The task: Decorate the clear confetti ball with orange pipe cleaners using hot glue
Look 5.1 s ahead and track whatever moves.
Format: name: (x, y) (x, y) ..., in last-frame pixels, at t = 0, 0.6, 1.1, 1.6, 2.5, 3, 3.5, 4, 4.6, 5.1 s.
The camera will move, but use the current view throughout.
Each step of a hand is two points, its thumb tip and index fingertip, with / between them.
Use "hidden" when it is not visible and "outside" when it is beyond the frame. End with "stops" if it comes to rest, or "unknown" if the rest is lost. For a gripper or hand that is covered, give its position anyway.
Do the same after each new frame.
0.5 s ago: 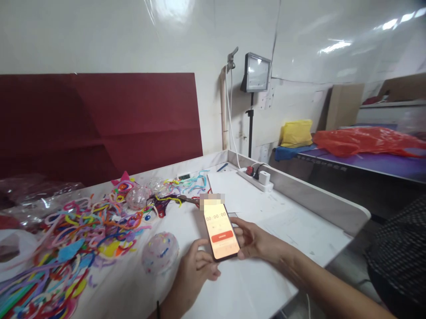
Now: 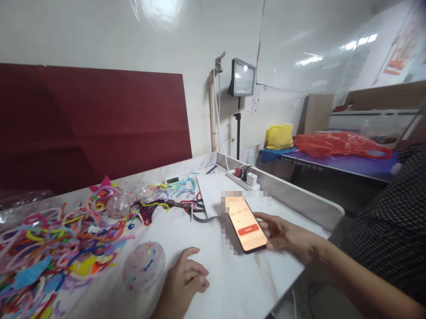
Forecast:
smartphone: (246, 224) (273, 212) (280, 214) (279, 213) (282, 216) (267, 209) stops
clear confetti ball: (144, 265) (144, 265) (144, 265) (144, 265) (145, 268) (145, 270) (150, 270) (181, 281) stops
left hand: (202, 276)/(197, 254) (203, 276)/(198, 255) (204, 277)/(200, 257) (208, 282)/(207, 261) unknown
right hand: (269, 249)/(246, 216) (295, 224)/(272, 208) (296, 222)/(282, 214) (281, 225)/(287, 209) (285, 227)/(296, 206) (200, 269)/(193, 249) (159, 298)/(150, 240) (192, 313)/(179, 252) (173, 271)/(169, 245) (147, 225)/(147, 219)

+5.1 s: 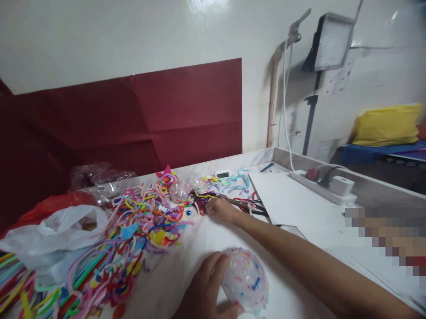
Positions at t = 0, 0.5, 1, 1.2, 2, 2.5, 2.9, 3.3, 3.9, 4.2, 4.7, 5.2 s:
orange pipe cleaner: hidden hidden hidden hidden hidden hidden hidden hidden (130, 163) (26, 160) (149, 260) (195, 257)
short pink pipe cleaner: hidden hidden hidden hidden (187, 196) (206, 196) (217, 201) (214, 210) (198, 210) hidden hidden hidden
left hand: (227, 310)/(230, 257) (236, 318)/(233, 257) (215, 273)/(223, 255) (214, 273)/(225, 263) (172, 241)/(177, 233) (160, 228)/(165, 222) (169, 224)/(168, 215) (165, 222)/(165, 214) (121, 178)/(122, 176) (23, 166)/(12, 156) (163, 219)/(160, 220) (204, 227)/(198, 234)
right hand: (204, 212)/(203, 206) (196, 208)/(196, 203) (199, 201)/(200, 195) (191, 214)/(191, 207) (187, 199)/(186, 197) (211, 198)/(208, 200) (226, 209)/(223, 210) (221, 217)/(217, 217) (201, 213)/(200, 213) (183, 210)/(183, 209) (189, 192)/(186, 191) (233, 227)/(238, 232)

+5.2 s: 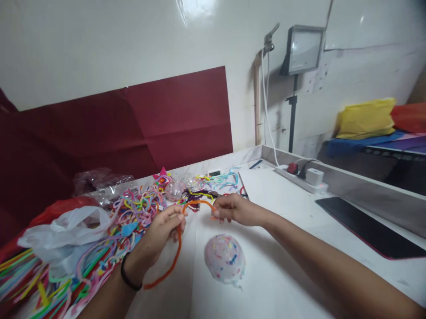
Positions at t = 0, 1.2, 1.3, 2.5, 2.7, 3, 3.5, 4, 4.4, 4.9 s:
orange pipe cleaner: (180, 239) (210, 273) (210, 273) (240, 275) (241, 268) (248, 263) (257, 267) (264, 262) (262, 267) (261, 264)
left hand: (187, 216)/(183, 222) (213, 216)/(218, 227) (214, 218)/(216, 233) (216, 235)/(221, 228) (213, 231)/(220, 224) (213, 222)/(220, 216) (216, 227)/(221, 223) (220, 223)/(221, 225) (223, 220)/(225, 225) (221, 218)/(222, 221)
right hand: (212, 216)/(216, 220) (220, 225)/(220, 216) (221, 227)/(220, 217) (216, 230)/(225, 225) (217, 224)/(221, 220) (220, 217)/(218, 214) (225, 226)/(221, 231) (225, 221)/(223, 228) (226, 220)/(225, 224) (224, 219)/(223, 215)

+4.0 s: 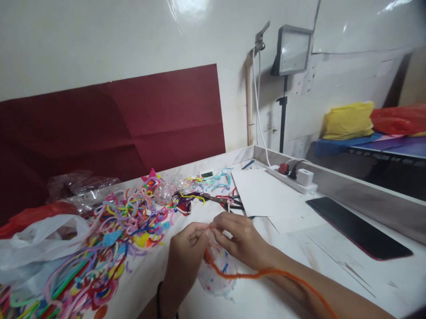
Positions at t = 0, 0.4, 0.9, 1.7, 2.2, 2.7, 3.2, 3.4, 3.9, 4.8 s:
orange pipe cleaner: (256, 275) (255, 280) (253, 277) (219, 282) (252, 272) (237, 275) (236, 275) (239, 274) (220, 287) (231, 275)
right hand: (215, 229)/(213, 237) (217, 227)/(215, 232) (214, 226)/(213, 222) (211, 233)/(215, 233) (211, 223)/(214, 228) (211, 226)/(210, 223) (212, 221)/(215, 225) (211, 220)/(214, 226) (221, 236)/(221, 237) (209, 226)/(212, 227)

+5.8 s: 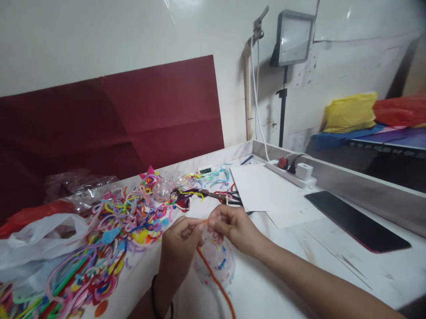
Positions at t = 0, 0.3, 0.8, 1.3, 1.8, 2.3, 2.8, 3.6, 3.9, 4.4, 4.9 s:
orange pipe cleaner: (213, 276) (219, 271) (204, 283) (212, 275) (205, 280) (211, 276) (217, 273) (217, 271) (218, 271) (190, 275) (187, 279)
left hand: (203, 225)/(205, 227) (204, 224)/(204, 227) (203, 229)/(206, 235) (203, 225)/(203, 227) (202, 227)/(204, 234) (204, 228)/(206, 232) (204, 225)/(206, 231) (203, 226)/(205, 228) (205, 224)/(205, 226) (208, 229)/(205, 239) (207, 241)/(204, 253)
right hand: (206, 222)/(211, 226) (206, 219)/(209, 224) (208, 233)/(208, 232) (206, 223)/(209, 225) (202, 230)/(205, 227) (210, 225)/(213, 229) (205, 220)/(208, 226) (205, 222)/(209, 227) (204, 222)/(207, 225) (201, 235)/(206, 234) (212, 250)/(210, 254)

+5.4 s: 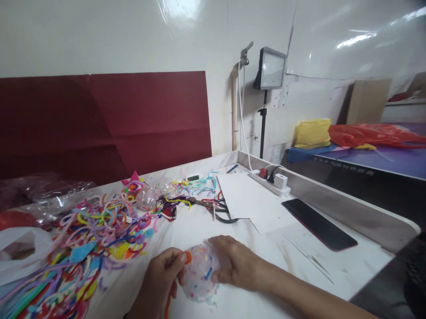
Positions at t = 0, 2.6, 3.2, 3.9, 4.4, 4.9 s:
clear confetti ball: (200, 272) (199, 278) (200, 288) stops
orange pipe cleaner: (172, 291) (189, 261) (184, 296) (182, 299) (180, 303) (181, 304)
left hand: (190, 252)/(186, 266) (192, 256)/(188, 274) (193, 259)/(194, 278) (187, 262)/(190, 275) (188, 268)/(193, 280) (187, 267)/(189, 288)
right hand: (214, 282)/(209, 241) (204, 261)/(199, 261) (192, 265)/(200, 274) (185, 264)/(193, 279) (187, 271)/(197, 283) (189, 268)/(197, 277)

